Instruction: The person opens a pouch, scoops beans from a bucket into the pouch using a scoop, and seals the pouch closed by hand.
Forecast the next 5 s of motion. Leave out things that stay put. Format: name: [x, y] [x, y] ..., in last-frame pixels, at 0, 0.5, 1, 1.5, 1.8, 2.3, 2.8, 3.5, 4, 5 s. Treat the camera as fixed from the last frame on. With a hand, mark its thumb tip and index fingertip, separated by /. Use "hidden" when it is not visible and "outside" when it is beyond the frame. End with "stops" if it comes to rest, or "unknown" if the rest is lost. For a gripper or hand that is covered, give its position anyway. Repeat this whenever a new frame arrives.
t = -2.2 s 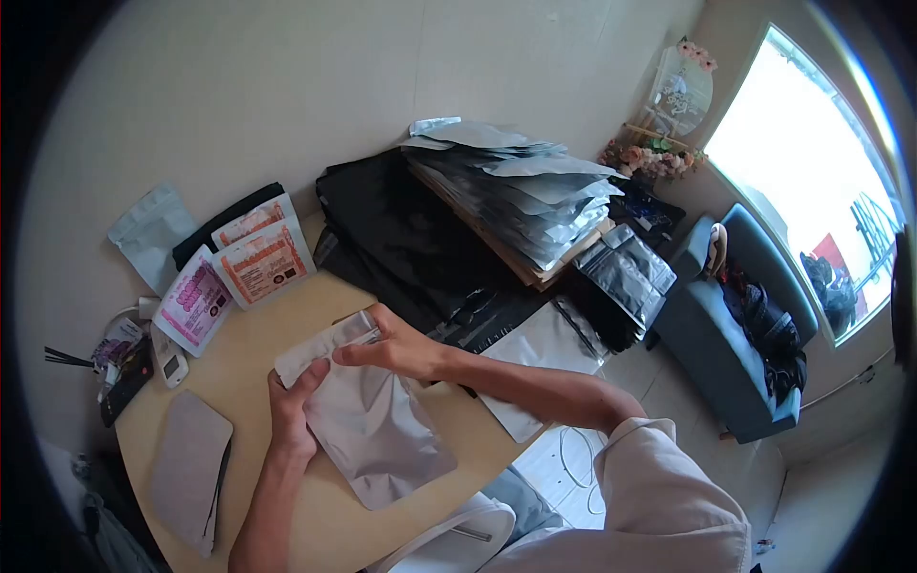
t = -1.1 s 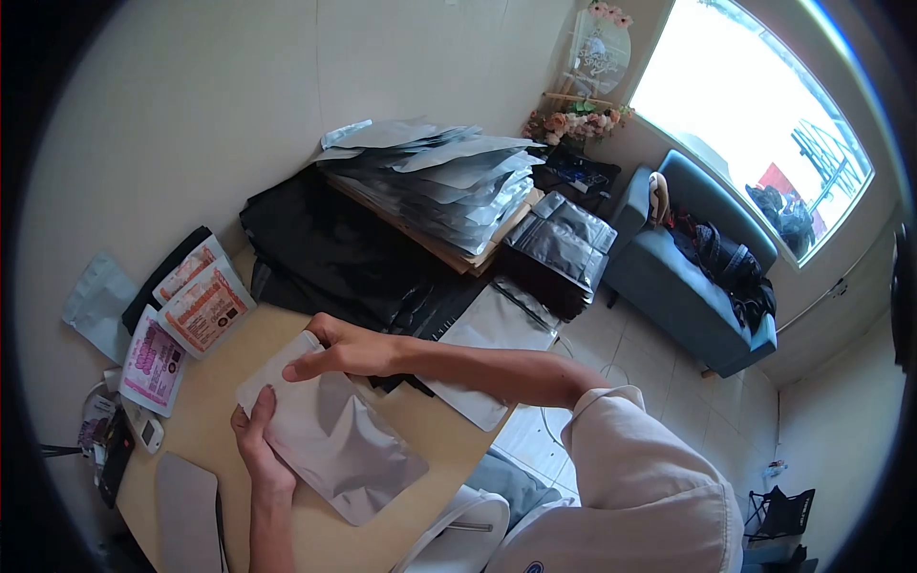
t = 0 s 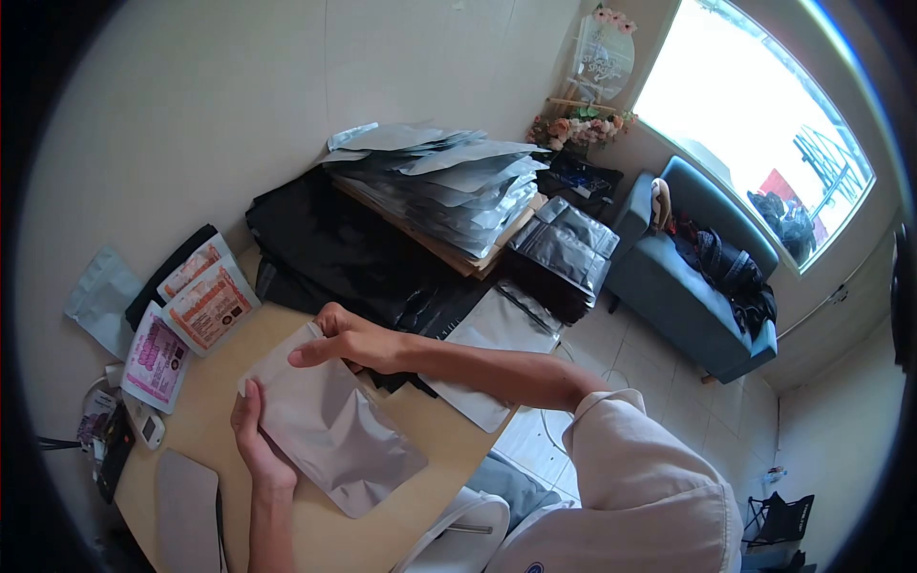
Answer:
silver foil pouch: [332, 423] [328, 424] [328, 423] [311, 382] [311, 367] [262, 355] [243, 308] [350, 94] hidden hidden
silver foil pouch: [188, 516] [188, 516] [188, 516] [188, 516] [188, 516] [188, 516] [188, 516] [188, 516] [188, 516] [203, 547]
left hand: [243, 384]/[266, 364] [236, 385]/[261, 363] [236, 385]/[264, 362] [304, 408]/[298, 372] [322, 409]/[302, 373] [276, 392]/[255, 367] [260, 389]/[264, 375] [284, 389]/[287, 391] [284, 389]/[290, 391] outside
right hand: [293, 362]/[328, 362] [290, 360]/[328, 368] [290, 358]/[326, 369] [303, 289]/[296, 320] [316, 267]/[300, 299] [299, 389]/[285, 357] [281, 309]/[283, 291] [388, 104]/[381, 98] [309, 165]/[311, 147] [211, 494]/[190, 506]

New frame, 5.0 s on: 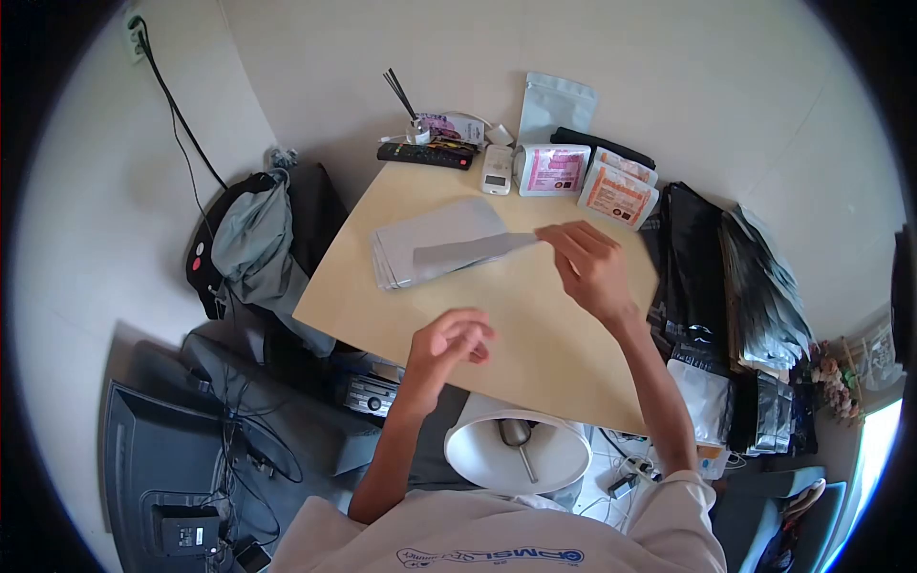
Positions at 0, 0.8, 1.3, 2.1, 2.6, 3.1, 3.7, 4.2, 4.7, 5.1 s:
silver foil pouch: [470, 252] [594, 292] [571, 290] [575, 337] [571, 380] [480, 458] [432, 478] [422, 483] stops
left hand: [472, 326]/[486, 319] [580, 316]/[577, 319] [589, 336]/[594, 326] [577, 388]/[562, 388] [552, 477]/[543, 442] [477, 551]/[535, 472] [408, 511]/[452, 472] [414, 564]/[467, 498] [423, 555]/[461, 498] [432, 566]/[469, 505]
right hand: [560, 251]/[546, 236] [578, 339]/[591, 326] [599, 344]/[607, 339] [576, 389]/[598, 351] [557, 449]/[583, 422] [496, 520]/[495, 513] [475, 536]/[464, 536] [432, 546]/[422, 533] [432, 553]/[422, 530] [424, 553]/[422, 537]

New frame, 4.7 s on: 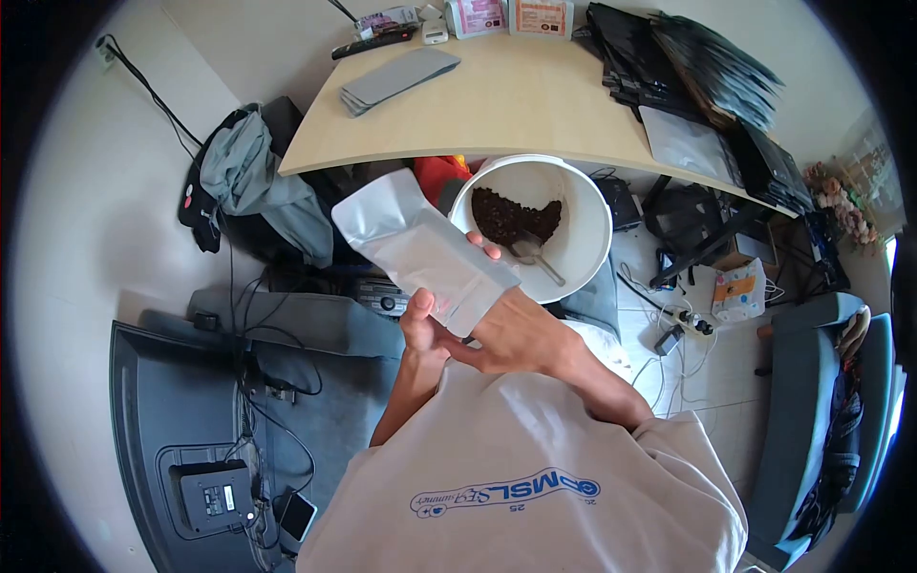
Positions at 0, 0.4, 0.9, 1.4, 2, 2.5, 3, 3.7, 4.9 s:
silver foil pouch: [424, 252] [424, 253] [437, 255] [410, 266] stops
metal scoop: [529, 254] [529, 254] [529, 254] [531, 245] [534, 234] [532, 237] [511, 229] stops
left hand: [428, 297]/[462, 226] [445, 316]/[471, 227] [448, 303]/[472, 229] [355, 260]/[417, 228] [365, 264]/[441, 229] [370, 258]/[423, 229] [372, 259]/[439, 232] [374, 260]/[440, 233] [376, 256]/[423, 237]
right hand: [457, 356]/[433, 309] [444, 344]/[431, 307] [452, 348]/[438, 310] [491, 271]/[490, 255] [541, 239]/[551, 224] [534, 242]/[538, 236] [531, 241]/[530, 232] stops

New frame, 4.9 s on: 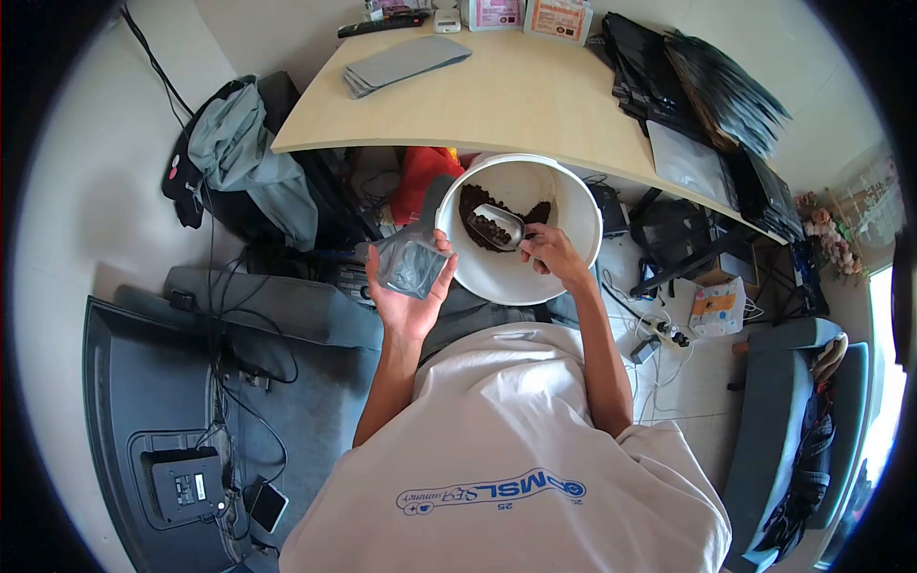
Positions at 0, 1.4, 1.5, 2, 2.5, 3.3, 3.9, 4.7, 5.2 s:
silver foil pouch: [408, 264] [398, 260] [399, 261] [401, 261] [403, 262] [402, 262] [399, 263] [385, 264] [405, 262]
metal scoop: [500, 228] [505, 235] [523, 227] [510, 234] [500, 228] [502, 226] [500, 232] [426, 268] [524, 238]
right hand: [524, 242]/[520, 235] [548, 253]/[544, 224] [557, 239]/[556, 219] [519, 244]/[522, 240] [529, 240]/[528, 228] [531, 239]/[528, 228] [546, 245]/[537, 230] [467, 284]/[464, 254] [555, 249]/[558, 237]

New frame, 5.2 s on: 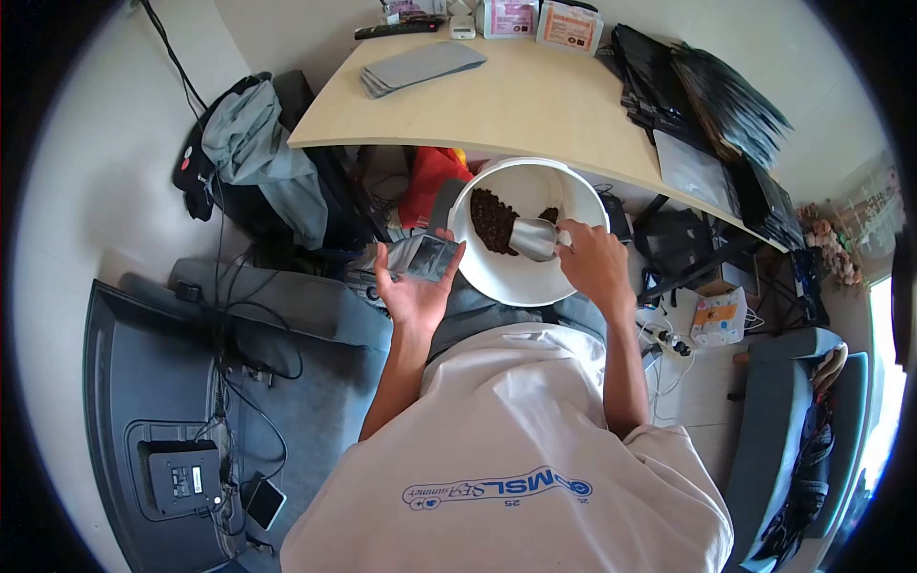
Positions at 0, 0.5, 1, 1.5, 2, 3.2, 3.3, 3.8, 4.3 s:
metal scoop: [534, 239] [521, 243] [513, 233] [519, 228] [522, 223] [441, 260] [452, 255] [530, 251] [516, 232]
right hand: [564, 250]/[567, 239] [532, 248]/[538, 248] [543, 245]/[540, 231] [553, 239]/[548, 228] [556, 238]/[551, 225] [484, 274]/[475, 248] [498, 271]/[488, 241] [535, 250]/[543, 247] [537, 244]/[536, 234]

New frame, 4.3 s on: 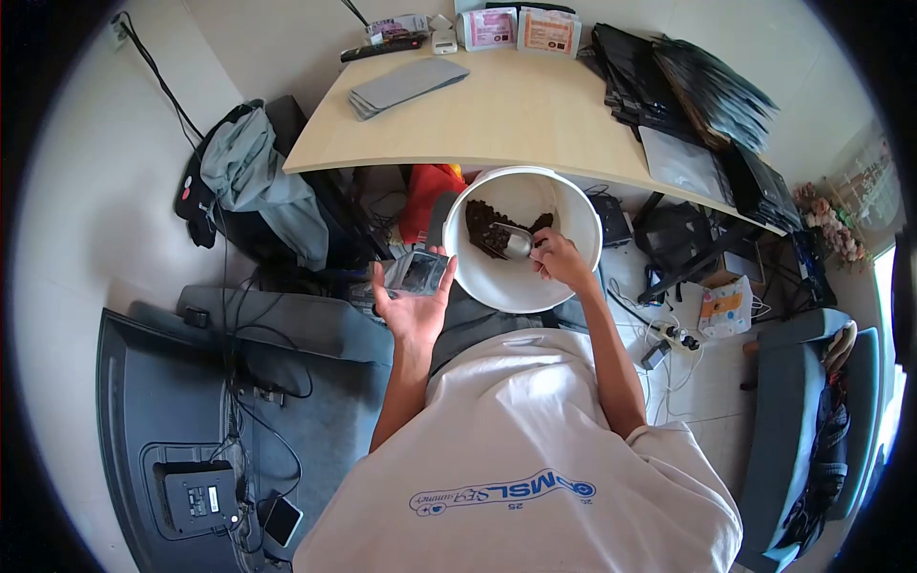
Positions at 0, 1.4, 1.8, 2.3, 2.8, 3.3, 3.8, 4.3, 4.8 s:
metal scoop: [512, 241] [506, 241] [488, 255] [447, 271] [535, 248] [510, 245] stops
right hand: [533, 251]/[531, 241] [542, 250]/[535, 241] [535, 261]/[522, 247] [485, 281]/[479, 253] [560, 251]/[564, 248] [527, 250]/[527, 245] [531, 250]/[529, 241] stops

